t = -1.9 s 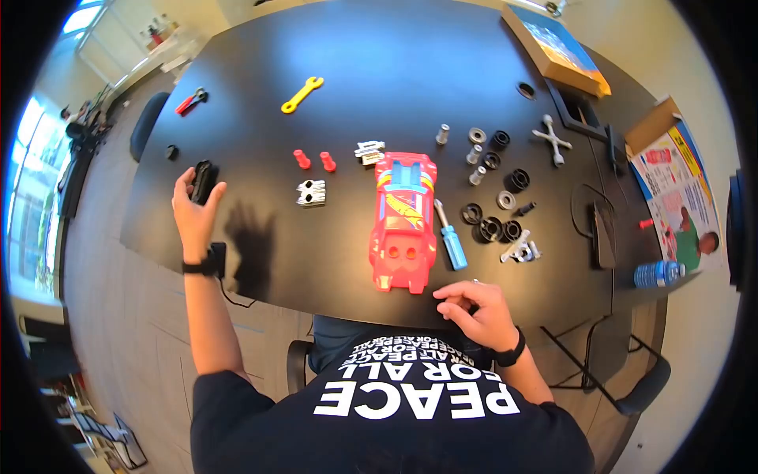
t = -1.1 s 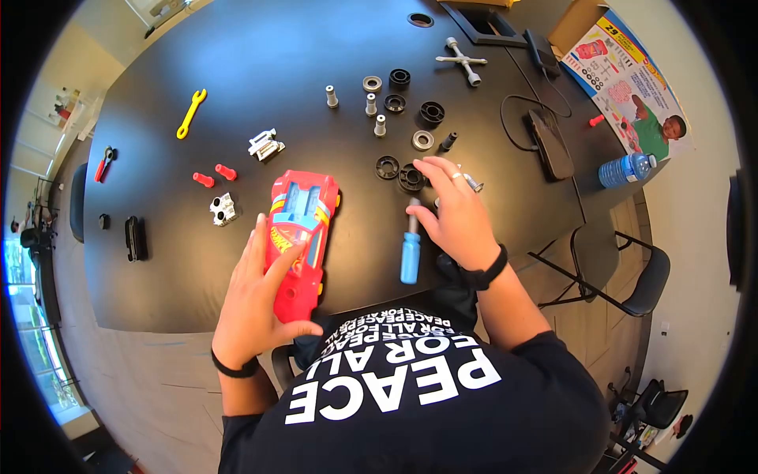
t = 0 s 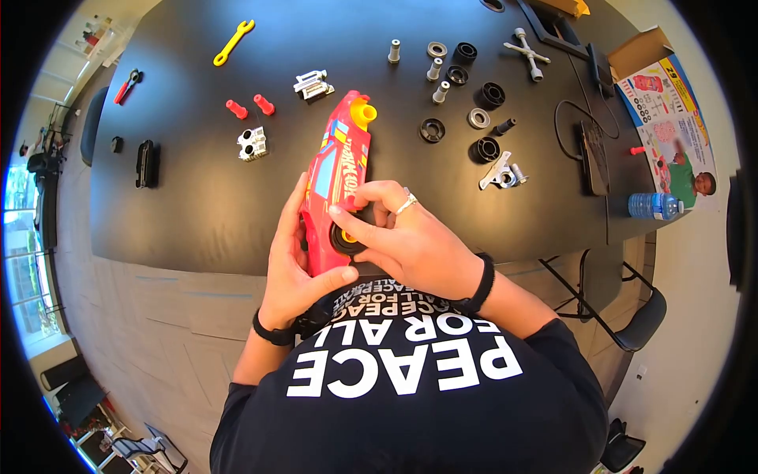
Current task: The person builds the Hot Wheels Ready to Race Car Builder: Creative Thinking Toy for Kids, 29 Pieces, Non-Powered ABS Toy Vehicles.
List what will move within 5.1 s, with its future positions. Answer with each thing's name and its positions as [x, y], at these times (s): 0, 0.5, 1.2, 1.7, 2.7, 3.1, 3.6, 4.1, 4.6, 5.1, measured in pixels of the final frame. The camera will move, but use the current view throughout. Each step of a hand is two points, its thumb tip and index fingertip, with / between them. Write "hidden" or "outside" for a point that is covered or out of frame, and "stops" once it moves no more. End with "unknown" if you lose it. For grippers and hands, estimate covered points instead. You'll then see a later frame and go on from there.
red toy car body: [336, 184] [328, 182] [326, 181] [331, 181] [325, 177] [325, 172] [322, 174] [330, 179] [320, 174] [304, 170]
blue-handled screwdriver: [379, 251] [379, 251] [379, 251] [379, 251] [379, 251] [384, 240] [388, 232] [389, 232] [400, 237] [393, 233]
black wheel: [348, 235] [333, 233] [335, 234] [338, 234] [334, 228] [332, 230] [332, 227] [348, 230] [348, 229] [341, 227]
black wheel rim: [432, 130] [428, 131] [329, 232] [336, 234] [335, 228] [334, 228] [334, 227] [351, 230] [351, 229] hidden
black bolt: [503, 127] [503, 127] [503, 127] [503, 127] [378, 199] [359, 213] [340, 228] [358, 232] [358, 228] [350, 226]
left hand: [357, 268]/[309, 172] [332, 254]/[297, 174] [333, 252]/[298, 172] [347, 255]/[308, 169] [343, 246]/[300, 168] [349, 250]/[300, 171] [340, 245]/[294, 169] [357, 249]/[301, 171] [350, 241]/[284, 172] [340, 239]/[272, 175]
right hand: [362, 258]/[332, 208] [422, 150]/[428, 112] [335, 218]/[319, 207] [354, 219]/[344, 201] [373, 209]/[370, 187] [296, 229]/[311, 160] [403, 251]/[419, 227] [437, 239]/[423, 228] [420, 249]/[432, 218] [407, 239]/[425, 189]

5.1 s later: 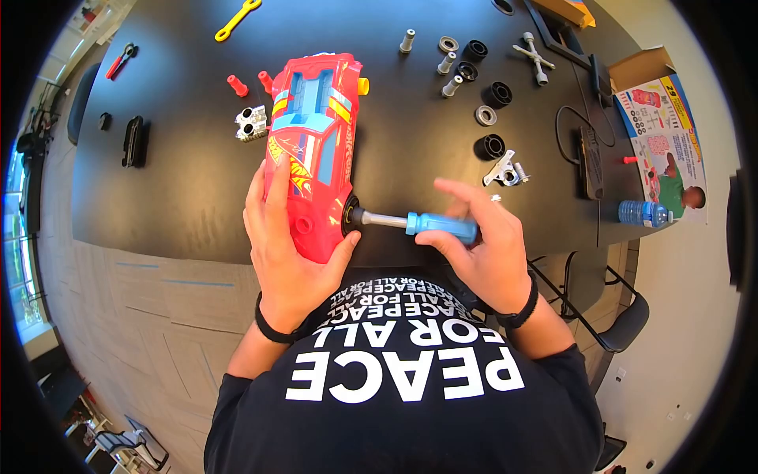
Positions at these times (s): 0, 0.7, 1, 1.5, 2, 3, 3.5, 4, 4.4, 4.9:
red toy car body: [313, 154] [325, 156] [327, 157] [332, 157] [336, 169] [366, 207] stops
blue-handled screwdriver: [418, 224] [419, 233] [418, 233] [416, 238] [498, 175] [486, 165] [548, 179] [534, 162] [489, 118] [482, 119]
black wheel: [351, 216] [363, 220] [363, 220] [366, 223] [346, 239] [342, 269] [340, 267] [342, 267] stops
black wheel rim: hidden hidden hidden hidden [348, 241] [342, 271] [339, 268] [342, 268] stops
black bolt: [358, 216] [367, 221] [367, 221] [369, 223] [350, 243] [342, 274] [338, 271] [342, 271] stops
black wheel: [489, 147] [489, 147] [489, 147] [489, 147] [489, 147] [420, 150] [412, 152] [414, 151] [419, 156] [419, 156]
silver wheel rim: [486, 115] [486, 115] [486, 115] [486, 115] [486, 115] [486, 115] [486, 115] [486, 115] [486, 115] [467, 122]
left hand: [346, 228]/[281, 156] [355, 234]/[300, 158] [355, 236]/[304, 159] [354, 236]/[309, 161] [357, 257]/[292, 160] [341, 290]/[328, 187] [338, 285]/[324, 185] [343, 285]/[330, 186] [345, 294]/[329, 187] [345, 293]/[332, 186]
right hand: [421, 231]/[442, 181] [418, 234]/[428, 182] [414, 237]/[427, 193] [402, 249]/[416, 214] [479, 177]/[496, 160] [426, 171]/[442, 132] [520, 181]/[540, 153] [510, 161]/[521, 138] [474, 125]/[484, 113] [459, 127]/[474, 112]

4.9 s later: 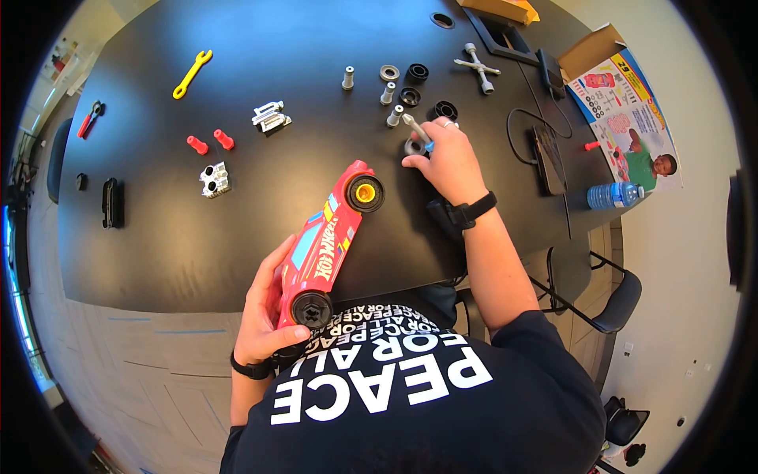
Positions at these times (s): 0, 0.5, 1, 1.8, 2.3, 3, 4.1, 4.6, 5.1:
red toy car body: [323, 246] [324, 248] [323, 250] [323, 248] [324, 247] [322, 248] [312, 238] [296, 233] [303, 235]
blue-handled screwdriver: [428, 142] [447, 164] [408, 179] [520, 178] [513, 197] [404, 148] [450, 184] [415, 187] [414, 185]
black wheel: [311, 310] [312, 312] [313, 312] [309, 312] [310, 311] [314, 311] [317, 299] [318, 293] [327, 293]
black wheel rim: [311, 312] [312, 313] [313, 313] [309, 314] [310, 312] [314, 312] [318, 301] [320, 294] [329, 294]
black bolt: [311, 314] [312, 315] [313, 315] [309, 316] [309, 316] [314, 315] [319, 304] [323, 296] [331, 297]
black wheel: [365, 193] [366, 195] [363, 194] [365, 196] [367, 196] [365, 193] [345, 178] [335, 172] [347, 176]
silver wheel rim: [413, 148] [398, 178] [367, 195] [367, 196] [370, 195] [367, 194] [348, 178] [338, 172] [351, 177]
silver bolt: [394, 116] [394, 116] [394, 116] [394, 116] [394, 116] [394, 116] [356, 179] [344, 171] [353, 175]
left hand: [313, 330]/[292, 233] [314, 330]/[293, 232] [315, 330]/[292, 233] [309, 330]/[291, 234] [312, 329]/[293, 232] [315, 331]/[292, 233] [323, 323]/[282, 232] [327, 310]/[259, 233] [336, 310]/[268, 235]
right hand: [408, 154]/[420, 136] [415, 160]/[400, 148] [377, 185]/[369, 170] [495, 167]/[500, 149] [494, 196]/[499, 173] [392, 152]/[389, 120] [441, 200]/[428, 163] [436, 193]/[428, 165] [431, 197]/[432, 168]

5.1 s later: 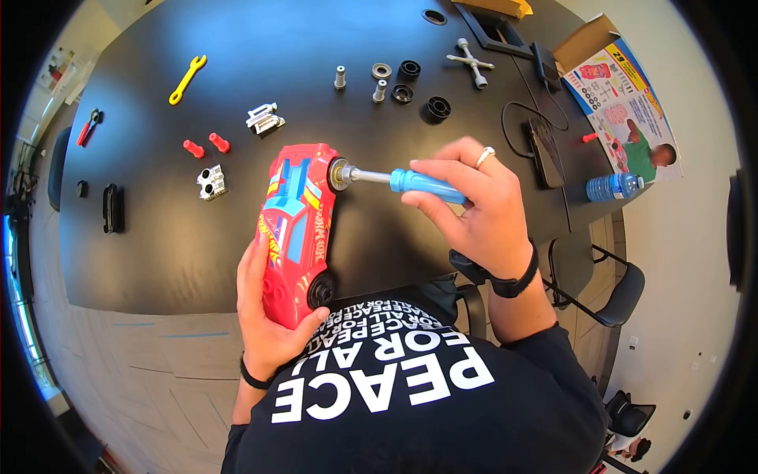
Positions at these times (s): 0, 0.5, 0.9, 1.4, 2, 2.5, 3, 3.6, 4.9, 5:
red toy car body: [296, 233] [296, 234] [297, 234] [297, 234] [300, 235] [301, 235] [300, 236] [304, 206] [257, 255] [257, 256]
blue-handled screwdriver: [403, 180] [405, 182] [400, 190] [401, 198] [405, 186] [404, 197] [402, 200] [388, 238] [369, 229] [366, 229]
black wheel: [321, 290] [321, 290] [320, 290] [321, 290] [324, 290] [327, 291] [322, 292] [301, 278] stops
black wheel: [338, 174] [337, 176] [337, 177] [338, 177] [342, 180] [349, 183] [346, 184] [240, 146] [206, 297] [208, 299]
silver wheel rim: [340, 174] [339, 176] [339, 177] [340, 177] [345, 180] [351, 183] [348, 184] [228, 149] hidden hidden
silver bolt: [347, 173] [346, 175] [345, 177] [345, 176] [350, 181] [355, 184] [352, 184] [225, 147] hidden hidden
black wheel: [436, 109] [436, 109] [436, 109] [436, 109] [436, 109] [436, 109] [436, 109] [436, 109] [319, 237] [324, 242]
right hand: [421, 191]/[420, 162] [409, 191]/[425, 131] [412, 189]/[422, 132] [419, 166]/[416, 146] [414, 175]/[420, 155] [406, 192]/[414, 168] [395, 208]/[402, 194] [350, 254]/[337, 200] [341, 265]/[323, 212] [339, 264]/[318, 211]

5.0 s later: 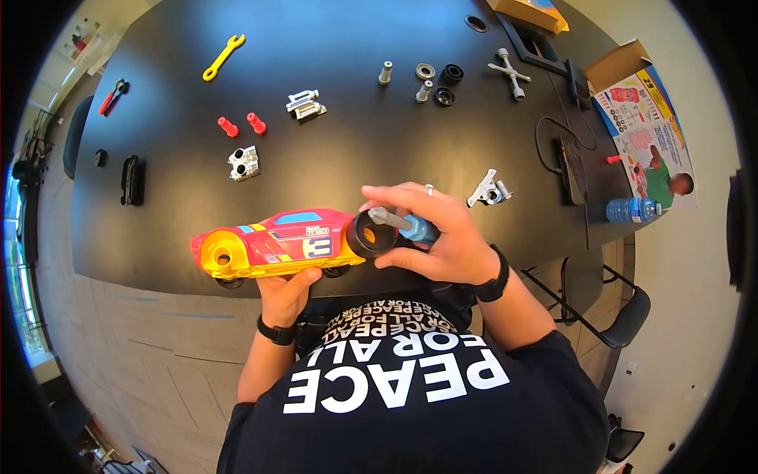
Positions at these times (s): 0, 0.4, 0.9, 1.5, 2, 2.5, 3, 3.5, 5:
red toy car body: [288, 243] [295, 246] [294, 245] [293, 245] [293, 245] [285, 250] [288, 259] [286, 255] [288, 251]
blue-handled screwdriver: [411, 226] [416, 220] [445, 116] [449, 145] [449, 147] [449, 199] [400, 237] [406, 246] [431, 137]
black wheel: [372, 235] [364, 244] [362, 245] [360, 246] [359, 245] [350, 255] [359, 260] [355, 252] [353, 249]
black wheel rim: [444, 96] [444, 96] hidden hidden [434, 151] [405, 221] [364, 258] [359, 251] [354, 249]
right hand: [379, 258]/[366, 203] [386, 252]/[381, 185] [439, 119]/[441, 88] [436, 158]/[447, 143] [429, 162]/[432, 138] [418, 212]/[410, 198] [367, 248]/[379, 233] [370, 267]/[373, 230] [420, 145]/[419, 105]

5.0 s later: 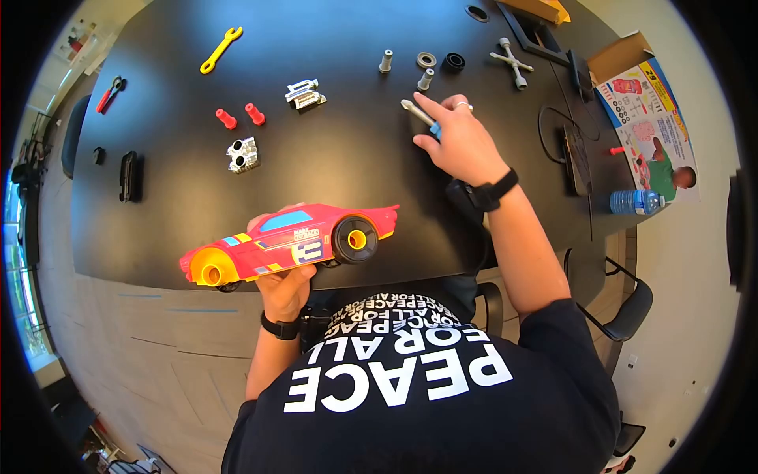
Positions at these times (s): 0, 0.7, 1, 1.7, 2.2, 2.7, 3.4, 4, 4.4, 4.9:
red toy car body: [288, 243] [292, 247] [298, 260] [280, 282] [298, 292] [305, 296] [311, 298] [311, 300] [313, 300] hidden
blue-handled screwdriver: [432, 126] [449, 210] [437, 210] [446, 220] [433, 226] [434, 232] [432, 240] [431, 241] [430, 248] [426, 249]
black wheel: [354, 239] [360, 240] [368, 251] [345, 239] [359, 235] [364, 238] [369, 242] [368, 244] [372, 246] hidden
black wheel rim: [355, 239] [362, 241] [370, 251] [347, 239] [361, 235] hidden hidden hidden hidden hidden
silver bolt: [425, 79] [395, 238] [387, 251] [358, 238] [371, 235] [375, 241] [377, 245] [375, 248] [378, 251] hidden
left hand: [310, 265]/[266, 211] [317, 266]/[273, 210] [330, 280]/[283, 217] [295, 287]/[237, 242] [321, 282]/[269, 256] [330, 287]/[276, 265] [337, 292]/[288, 271] stops
right hand: [422, 134]/[420, 94] [416, 230]/[391, 229] [407, 228]/[386, 232] [439, 228]/[443, 200] [446, 232]/[451, 210] [446, 222]/[443, 188] [448, 228]/[437, 181] [438, 243]/[432, 184] [436, 245]/[427, 202] [417, 263]/[419, 240]

